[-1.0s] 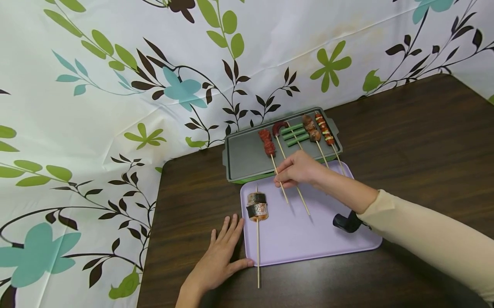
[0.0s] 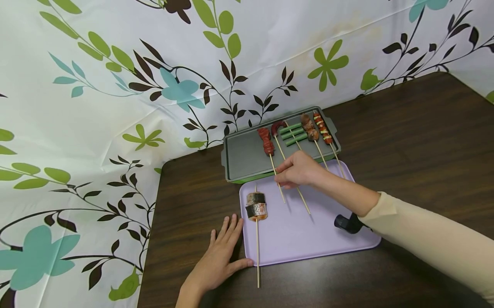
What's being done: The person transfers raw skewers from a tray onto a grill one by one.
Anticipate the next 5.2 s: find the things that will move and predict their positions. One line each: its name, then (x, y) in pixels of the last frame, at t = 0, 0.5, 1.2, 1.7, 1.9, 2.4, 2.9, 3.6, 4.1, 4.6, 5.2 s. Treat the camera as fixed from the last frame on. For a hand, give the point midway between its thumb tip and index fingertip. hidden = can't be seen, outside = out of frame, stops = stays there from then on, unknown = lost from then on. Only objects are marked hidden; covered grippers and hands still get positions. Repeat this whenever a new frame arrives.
seaweed-wrapped roll skewer: (257, 210) (257, 210) (257, 210) (257, 210) (257, 210) (257, 210) (257, 211) (260, 209) (262, 209) (260, 214) (249, 185)
right hand: (274, 177) (276, 178) (273, 216) (273, 249) (272, 248) (261, 249) (253, 253) (261, 250) (266, 251) (267, 256) (257, 229)

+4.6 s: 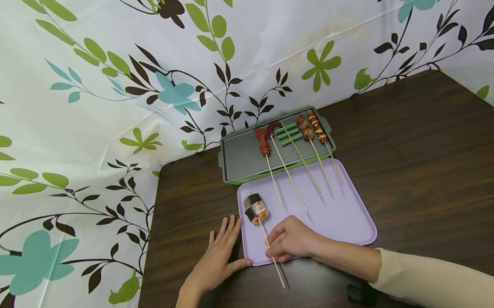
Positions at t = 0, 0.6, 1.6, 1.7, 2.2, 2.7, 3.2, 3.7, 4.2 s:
seaweed-wrapped roll skewer: (257, 213) (246, 185) (248, 155) stops
right hand: (265, 255) (254, 228) (248, 181) (248, 180) (248, 179) (249, 182) (250, 183) (257, 189) (295, 192)

